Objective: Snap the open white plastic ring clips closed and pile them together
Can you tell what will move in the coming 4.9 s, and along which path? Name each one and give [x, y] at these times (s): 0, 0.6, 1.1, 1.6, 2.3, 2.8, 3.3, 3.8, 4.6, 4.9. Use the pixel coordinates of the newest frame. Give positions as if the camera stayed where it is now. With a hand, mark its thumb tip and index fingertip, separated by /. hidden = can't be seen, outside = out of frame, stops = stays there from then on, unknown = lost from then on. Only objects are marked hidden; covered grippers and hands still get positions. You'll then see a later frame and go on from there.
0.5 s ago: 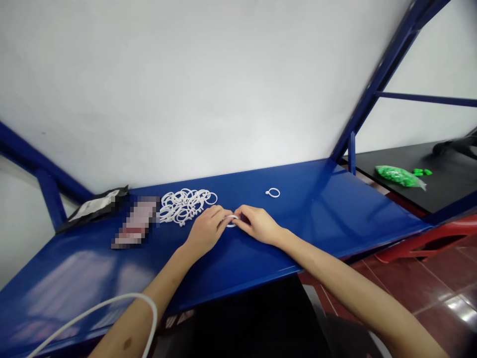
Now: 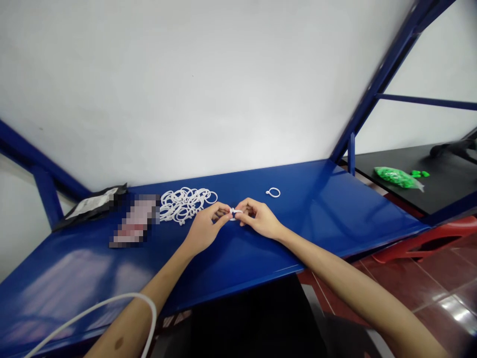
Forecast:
white plastic ring clip: [233, 214] [234, 218] [274, 191] stops
white plastic ring clip: hidden hidden hidden [234, 216] [236, 224] [252, 193] [268, 189] stops
white plastic ring clip: [211, 197] [211, 197] [211, 197] [211, 197] [211, 197] [211, 197] [213, 197] [243, 214] [232, 213] [234, 212]
left hand: [231, 214]/[230, 213] [230, 216]/[233, 218] [195, 212]/[197, 209] [234, 219]/[233, 220] [231, 222]/[232, 225] [221, 207]/[222, 199] [216, 207]/[214, 202] [235, 222]/[239, 221] [232, 211]/[231, 211] [232, 212]/[231, 212]
right hand: [235, 215]/[237, 212] [235, 220]/[237, 222] [270, 191]/[271, 191] [239, 216]/[231, 212] [237, 222]/[236, 226] [248, 199]/[251, 201] [250, 203]/[251, 199] [245, 203]/[241, 205] [238, 213]/[235, 210] [238, 212]/[238, 213]

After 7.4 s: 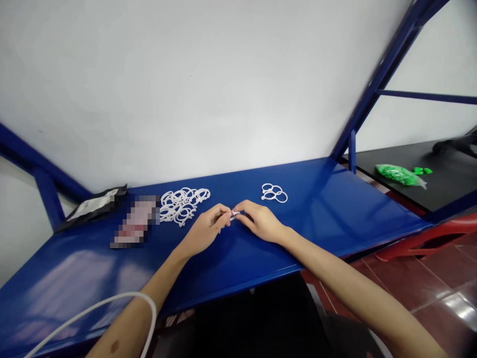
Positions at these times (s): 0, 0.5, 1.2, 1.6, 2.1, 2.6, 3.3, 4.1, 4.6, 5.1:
white plastic ring clip: [233, 215] [236, 221] [262, 190] [261, 192] [260, 195] [260, 195] [260, 195] [260, 195] [260, 195] hidden
white plastic ring clip: hidden hidden hidden hidden [233, 210] [235, 219] [237, 220] [255, 204] [267, 193] hidden
left hand: [230, 214]/[232, 217] [231, 218]/[231, 223] [202, 203]/[197, 198] [205, 202]/[205, 202] [233, 216]/[234, 214] [230, 217]/[232, 221] [234, 218]/[235, 216] [208, 203]/[208, 202] [231, 215]/[234, 213] [232, 227]/[232, 204]
right hand: [238, 217]/[233, 214] [236, 217]/[236, 223] [259, 194]/[260, 194] [251, 200]/[251, 196] [238, 210]/[238, 213] [236, 216]/[235, 220] [236, 216]/[237, 220] [247, 206]/[245, 202] [236, 215]/[236, 216] [237, 211]/[236, 213]

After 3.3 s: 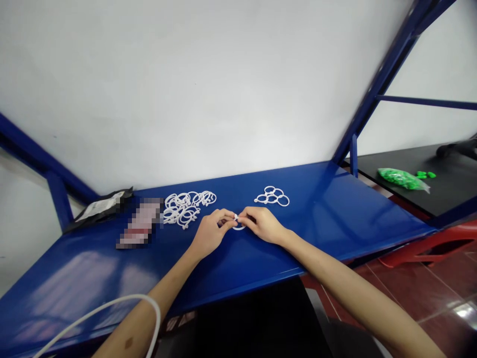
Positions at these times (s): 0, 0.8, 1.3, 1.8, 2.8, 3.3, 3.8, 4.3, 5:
white plastic ring clip: [238, 223] [257, 207] [268, 196] hidden hidden hidden hidden hidden hidden
white plastic ring clip: hidden hidden [231, 222] [231, 223] [228, 212] stops
left hand: [236, 220]/[236, 219] [210, 206]/[210, 205] [233, 218]/[236, 216] [233, 230]/[234, 207] [225, 219]/[223, 214] [229, 212]/[231, 211] [233, 215]/[237, 210] [232, 213]/[233, 211] [235, 217]/[238, 216]
right hand: [238, 219]/[239, 223] [248, 209]/[246, 205] [237, 218]/[237, 219] [238, 214]/[238, 216] [243, 208]/[242, 212] [239, 214]/[238, 213] [238, 216]/[238, 220] stops

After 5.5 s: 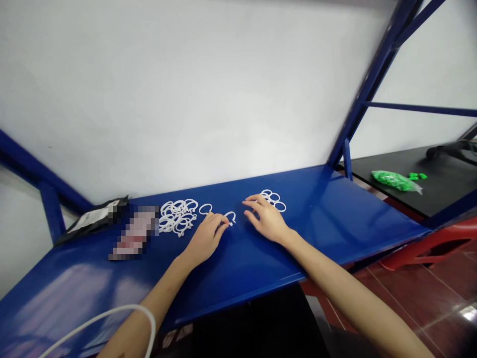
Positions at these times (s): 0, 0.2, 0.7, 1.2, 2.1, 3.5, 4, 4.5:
white plastic ring clip: [257, 204] [264, 197] [264, 197] hidden hidden hidden hidden hidden
white plastic ring clip: [230, 218] [232, 223] [232, 230] [262, 200] hidden hidden hidden hidden
white plastic ring clip: [206, 209] [206, 209] [206, 209] [206, 208] [233, 230] hidden hidden hidden
white plastic ring clip: hidden hidden hidden hidden hidden [232, 223] [231, 220] [266, 189]
left hand: [227, 223]/[229, 227] [228, 221]/[229, 224] [228, 229]/[231, 236] [207, 215]/[207, 213] [228, 226]/[231, 232] [227, 222]/[228, 224] [220, 218]/[224, 215] [197, 211]/[197, 212]
right hand: [247, 212]/[242, 204] [236, 222]/[232, 221] [236, 230]/[235, 234] [260, 202]/[260, 200] [236, 227]/[236, 232] [236, 223]/[233, 224] [236, 221]/[236, 221] [251, 206]/[248, 202]

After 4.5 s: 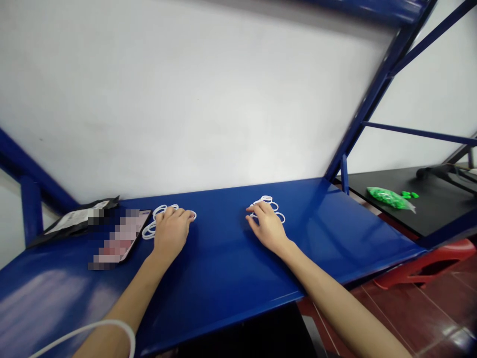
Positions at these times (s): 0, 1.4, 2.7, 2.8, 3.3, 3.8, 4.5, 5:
white plastic ring clip: hidden [223, 238] [228, 236] [229, 238] [231, 228] [267, 197] stops
white plastic ring clip: hidden [223, 232] [195, 225] [195, 225] [195, 225] [221, 230] [228, 232] [231, 240]
left hand: [192, 217]/[192, 218] [224, 249]/[227, 237] [227, 233]/[225, 235] [225, 236]/[224, 240] [221, 231]/[223, 226] [221, 234]/[220, 240] [223, 230]/[222, 230] [226, 236]/[227, 240]
right hand: [249, 216]/[247, 211] [229, 244]/[225, 238] [231, 231]/[231, 235] [231, 234]/[231, 239] [233, 229]/[234, 230] [240, 226]/[235, 216] [232, 230]/[232, 228] [232, 238]/[233, 242]

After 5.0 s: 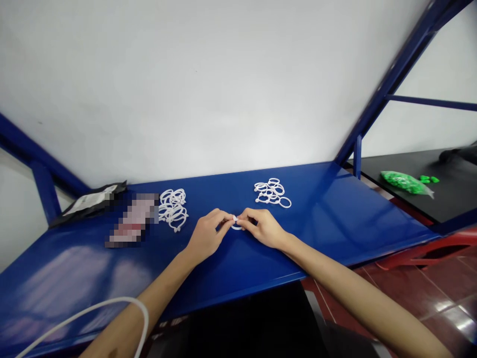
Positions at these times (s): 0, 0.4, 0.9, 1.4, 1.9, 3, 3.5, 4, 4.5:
white plastic ring clip: [237, 223] [254, 194] [262, 198] hidden hidden hidden hidden hidden hidden
white plastic ring clip: hidden hidden hidden [192, 205] [218, 204] [234, 219] [237, 207] hidden hidden
white plastic ring clip: hidden hidden hidden [199, 212] [218, 213] [219, 211] [219, 211] [229, 213] [237, 217]
left hand: [232, 220]/[233, 223] [207, 204]/[201, 199] [185, 209]/[183, 206] [196, 204]/[197, 201] [218, 205]/[214, 199] [232, 216]/[233, 217] [228, 216]/[231, 209] [228, 219]/[230, 223] [230, 213]/[232, 209]
right hand: [238, 221]/[239, 225] [254, 198]/[253, 199] [261, 197]/[260, 193] [249, 208]/[247, 206] [237, 224]/[233, 213] [238, 217]/[236, 220] [240, 211]/[240, 211] [249, 205]/[247, 199] [239, 213]/[238, 214]

